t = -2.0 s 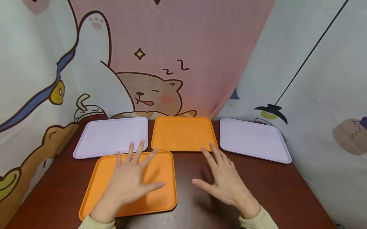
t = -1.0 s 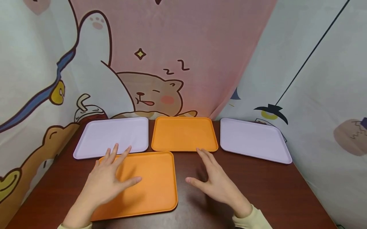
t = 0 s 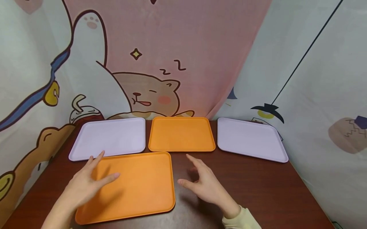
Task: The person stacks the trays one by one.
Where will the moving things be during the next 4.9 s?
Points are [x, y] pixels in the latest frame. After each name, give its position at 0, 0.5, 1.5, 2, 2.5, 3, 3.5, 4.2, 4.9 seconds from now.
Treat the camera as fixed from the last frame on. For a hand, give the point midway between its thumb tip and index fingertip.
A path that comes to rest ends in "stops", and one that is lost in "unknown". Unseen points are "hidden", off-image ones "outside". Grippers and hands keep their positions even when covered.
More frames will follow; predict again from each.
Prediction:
orange tray: [128, 185] [128, 185] [128, 185] [128, 185] [128, 186] [129, 186] [129, 185] [131, 185] [140, 183]
left hand: [113, 161] [103, 161] [98, 172] [97, 176] [95, 178] [91, 180] [90, 178] [92, 175] [99, 175]
right hand: [186, 167] [183, 168] [176, 174] [176, 176] [177, 175] [178, 174] [178, 174] [180, 175] [189, 173]

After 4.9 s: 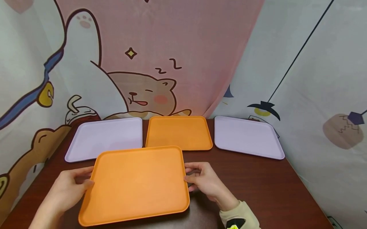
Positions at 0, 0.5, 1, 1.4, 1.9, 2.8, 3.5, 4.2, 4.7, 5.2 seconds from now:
orange tray: [137, 183] [143, 181] [151, 179] [157, 178] [165, 176] [174, 176] [177, 176] [180, 179] stops
left hand: [96, 175] [103, 173] [112, 170] [118, 169] [127, 167] [138, 168] [141, 167] [144, 171] stops
right hand: [186, 172] [194, 171] [201, 170] [206, 170] [213, 168] [221, 169] [222, 170] [224, 173] stops

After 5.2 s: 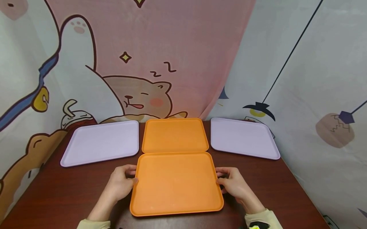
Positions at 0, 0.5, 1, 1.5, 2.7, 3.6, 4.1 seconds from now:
left hand: [141, 175] [142, 175] [142, 175] [142, 175] [139, 165] [142, 146] [145, 138]
right hand: [219, 176] [219, 177] [219, 177] [219, 177] [222, 168] [221, 149] [216, 139]

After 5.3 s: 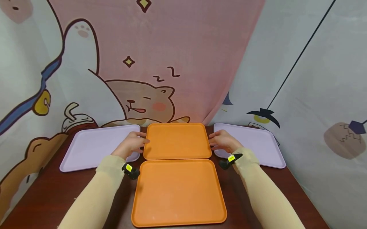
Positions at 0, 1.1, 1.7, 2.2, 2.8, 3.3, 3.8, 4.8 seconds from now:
orange tray: [177, 141] [177, 140] [177, 139] [177, 140] [178, 142] [178, 146] [180, 151] [181, 163]
left hand: [152, 139] [149, 139] [148, 140] [148, 141] [148, 143] [145, 147] [145, 152] [144, 163]
right hand: [213, 139] [212, 139] [213, 139] [212, 140] [216, 142] [218, 147] [223, 152] [227, 164]

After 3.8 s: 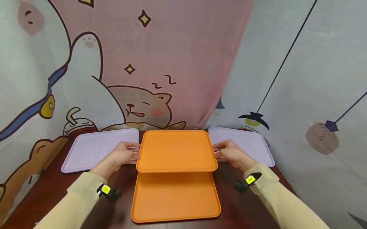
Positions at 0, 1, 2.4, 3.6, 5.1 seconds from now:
orange tray: [177, 150] [178, 160] [178, 178] [176, 186] [175, 188]
left hand: [144, 152] [143, 162] [141, 181] [140, 189] [140, 191]
right hand: [216, 152] [220, 162] [221, 179] [220, 187] [219, 189]

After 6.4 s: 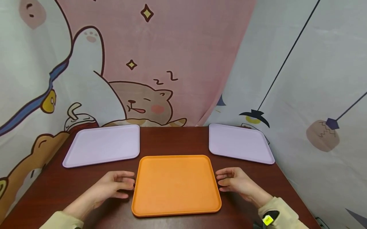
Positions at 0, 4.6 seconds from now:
right hand: [222, 179] [143, 147]

